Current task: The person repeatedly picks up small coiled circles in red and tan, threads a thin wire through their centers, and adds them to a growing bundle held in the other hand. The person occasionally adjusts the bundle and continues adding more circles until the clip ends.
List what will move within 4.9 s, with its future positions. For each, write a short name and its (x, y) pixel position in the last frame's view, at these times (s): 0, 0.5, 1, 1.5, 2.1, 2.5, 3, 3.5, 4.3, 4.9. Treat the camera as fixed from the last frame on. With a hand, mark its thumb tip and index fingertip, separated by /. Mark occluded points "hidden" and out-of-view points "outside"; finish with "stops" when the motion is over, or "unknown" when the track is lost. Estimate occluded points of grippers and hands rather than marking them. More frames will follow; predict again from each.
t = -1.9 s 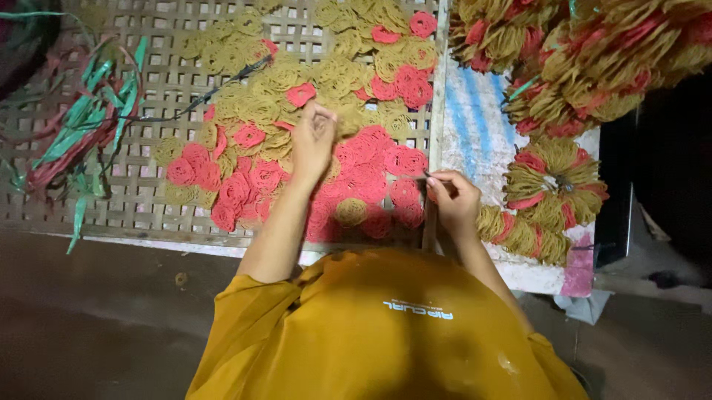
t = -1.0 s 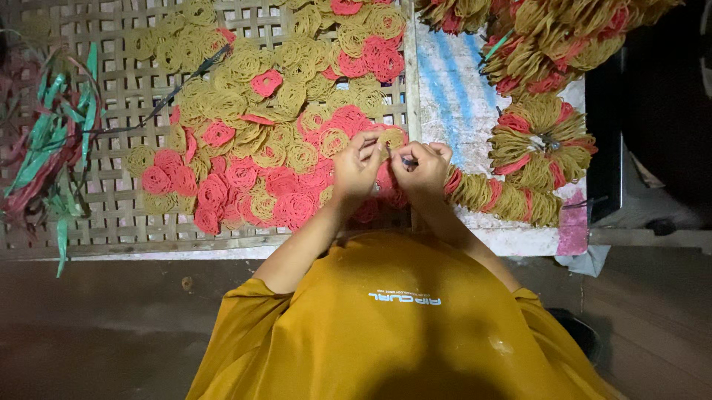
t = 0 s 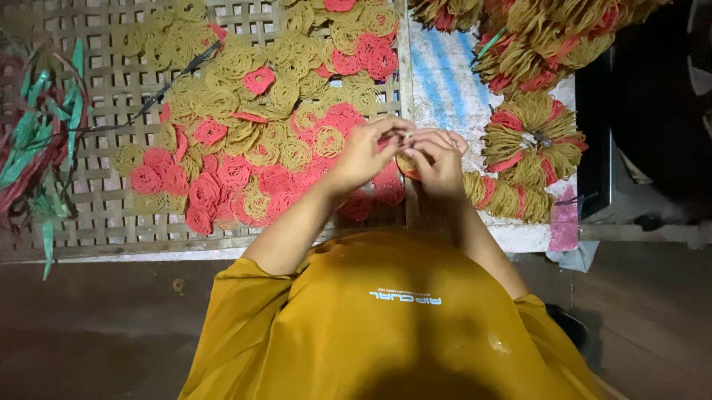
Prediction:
tan coiled circle: hidden (361, 141) (378, 142) (381, 140) (399, 149) (407, 153) (410, 156) hidden hidden hidden
tan coiled circle: hidden hidden hidden hidden (358, 90) (358, 90) (358, 90) (359, 89) (391, 120) (401, 125)
left hand: (396, 148)/(408, 130) (352, 142)/(357, 132) (367, 144)/(374, 134) (371, 147)/(375, 136) (389, 148)/(394, 141) (400, 150)/(408, 146) (406, 139)/(411, 124) (360, 109)/(347, 78) (377, 128)/(385, 112) (382, 137)/(391, 121)
right hand: (407, 151)/(407, 150) (401, 156)/(403, 158) (390, 153)/(395, 155) (390, 152)/(395, 155) (394, 157)/(399, 156) (409, 154)/(412, 155) (436, 146)/(433, 137) (419, 144)/(417, 143) (402, 136)/(403, 136) (406, 135)/(407, 139)

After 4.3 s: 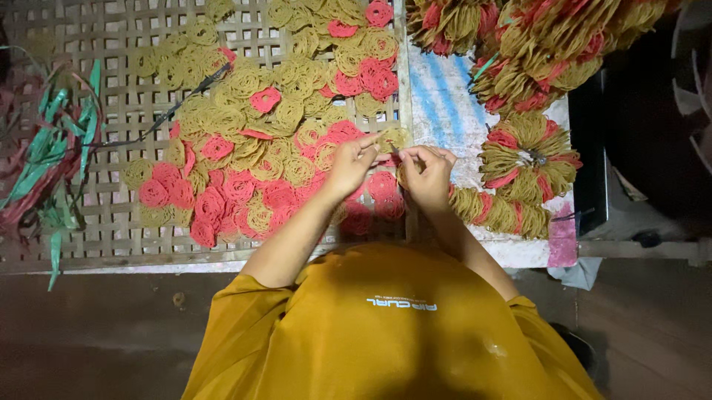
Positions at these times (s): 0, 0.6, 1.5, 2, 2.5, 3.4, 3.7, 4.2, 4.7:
tan coiled circle: (392, 139) (401, 144) (409, 166) hidden hidden hidden hidden hidden hidden
tan coiled circle: hidden hidden hidden hidden (327, 113) (384, 156) (397, 155) (404, 175) hidden
tan coiled circle: (327, 157) (327, 157) (327, 157) (327, 157) (327, 157) (327, 157) (327, 157) (327, 157) (337, 144)
left hand: (379, 146)/(386, 131) (383, 155)/(391, 140) (394, 163)/(400, 156) (407, 153)/(411, 143) (312, 117)/(312, 110) (376, 159)/(390, 147) (387, 162)/(394, 155) (404, 159)/(405, 154) (335, 153)/(335, 143)
right hand: (402, 155)/(403, 154) (406, 153)/(407, 157) (408, 165)/(409, 163) (416, 157)/(418, 154) (404, 157)/(404, 160) (392, 161)/(396, 163) (399, 162)/(399, 164) (408, 166)/(408, 162) (398, 163)/(396, 164)

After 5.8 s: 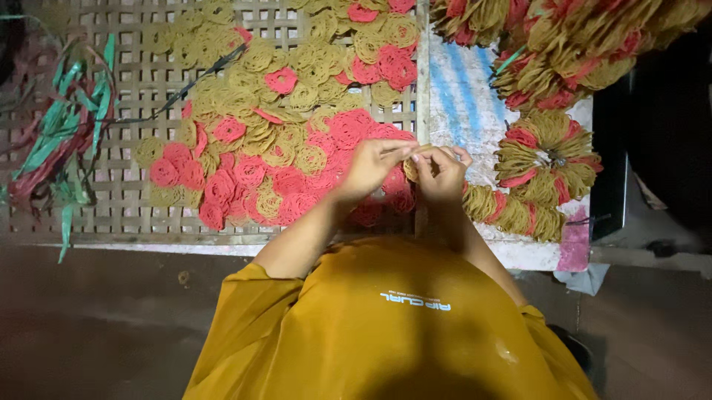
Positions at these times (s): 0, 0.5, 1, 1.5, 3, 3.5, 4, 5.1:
tan coiled circle: hidden hidden (303, 56) (390, 128) (410, 165) hidden hidden hidden
red coiled circle: hidden hidden hidden hidden (354, 123) (390, 139) (399, 144) hidden
left hand: (406, 148)/(416, 145) (423, 144)/(430, 140) (325, 72)/(316, 49) (380, 122)/(386, 115) (349, 137)/(340, 111) (379, 130)/(391, 120) (394, 146)/(411, 137) (351, 124)/(355, 112)

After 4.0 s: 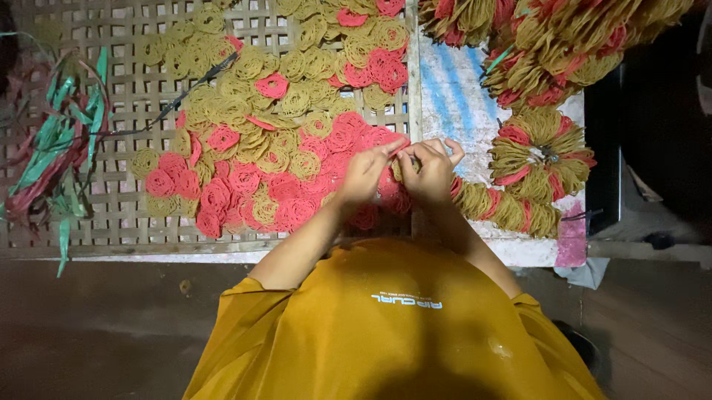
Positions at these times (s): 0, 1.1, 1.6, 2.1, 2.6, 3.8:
red coiled circle: hidden (353, 128) (383, 138) (391, 144) (386, 160) hidden
left hand: (387, 147)/(405, 138) (345, 127)/(348, 115) (370, 136)/(381, 124) (379, 143)/(395, 139) (368, 143)/(373, 133) (370, 142)/(376, 134)
right hand: (400, 153)/(405, 156) (401, 158)/(401, 157) (398, 152)/(402, 156) (399, 151)/(404, 152) (444, 168)/(436, 166) (421, 165)/(404, 156)

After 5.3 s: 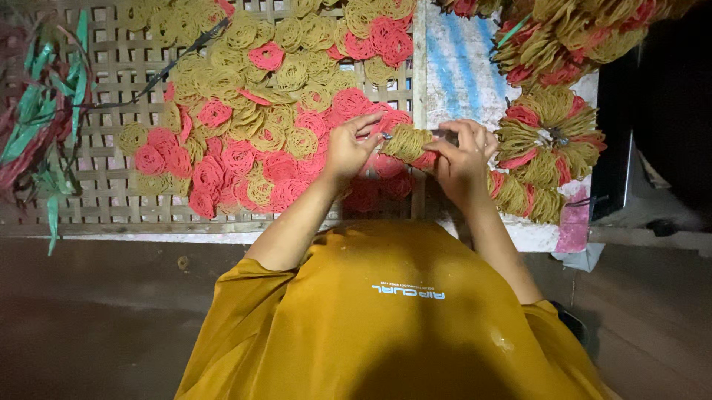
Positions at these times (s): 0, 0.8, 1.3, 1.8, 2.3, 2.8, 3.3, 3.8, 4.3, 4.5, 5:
tan coiled circle: hidden hidden hidden (303, 75) (349, 91) (390, 113) (402, 131) (400, 138) hidden hidden hidden
red coiled circle: hidden hidden hidden hidden hidden hidden hidden (349, 99) (362, 112) (378, 113) (390, 116)
left hand: (381, 135)/(382, 112) (382, 132)/(384, 110) (373, 130)/(377, 110) (319, 90)/(320, 79) (336, 82)/(349, 79) (378, 118)/(389, 103) (388, 127)/(396, 113) (359, 120)/(355, 92) (350, 108)/(354, 92) (367, 110)/(372, 90) (381, 123)/(396, 109)
right hand: (440, 152)/(427, 150) (423, 142)/(407, 135) (387, 132)/(389, 127) (385, 133)/(388, 133) (394, 127)/(398, 129) (392, 125)/(399, 127) (417, 118)/(418, 113) (403, 132)/(403, 132) (388, 128)/(390, 132) (392, 128)/(395, 130) (396, 124)/(400, 127)

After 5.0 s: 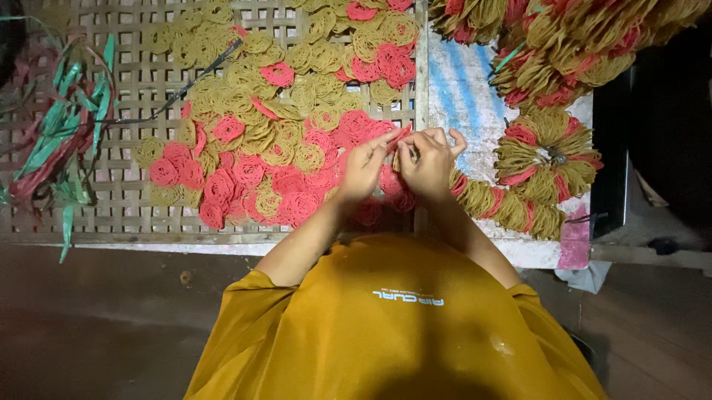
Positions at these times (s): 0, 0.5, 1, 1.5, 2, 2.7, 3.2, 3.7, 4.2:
red coiled circle: (395, 136) (388, 132) (400, 138) (405, 153) hidden hidden hidden hidden hidden
red coiled circle: hidden hidden hidden hidden (382, 135) (383, 135) (392, 143) (389, 171) (399, 166)
left hand: (386, 142)/(400, 129) (377, 141)/(382, 121) (389, 153)/(398, 137) (397, 141)/(403, 135) (365, 155)/(374, 146) (367, 135)/(375, 123) (377, 156)/(384, 142) (369, 164)/(370, 159) (385, 147)/(385, 145)
right hand: (400, 143)/(405, 146) (398, 145)/(405, 148) (403, 145)/(407, 147) (414, 144)/(414, 135) (395, 158)/(393, 159) (390, 154)/(393, 155) (394, 153)/(397, 156) (526, 200)/(535, 197) (592, 216)/(585, 213)

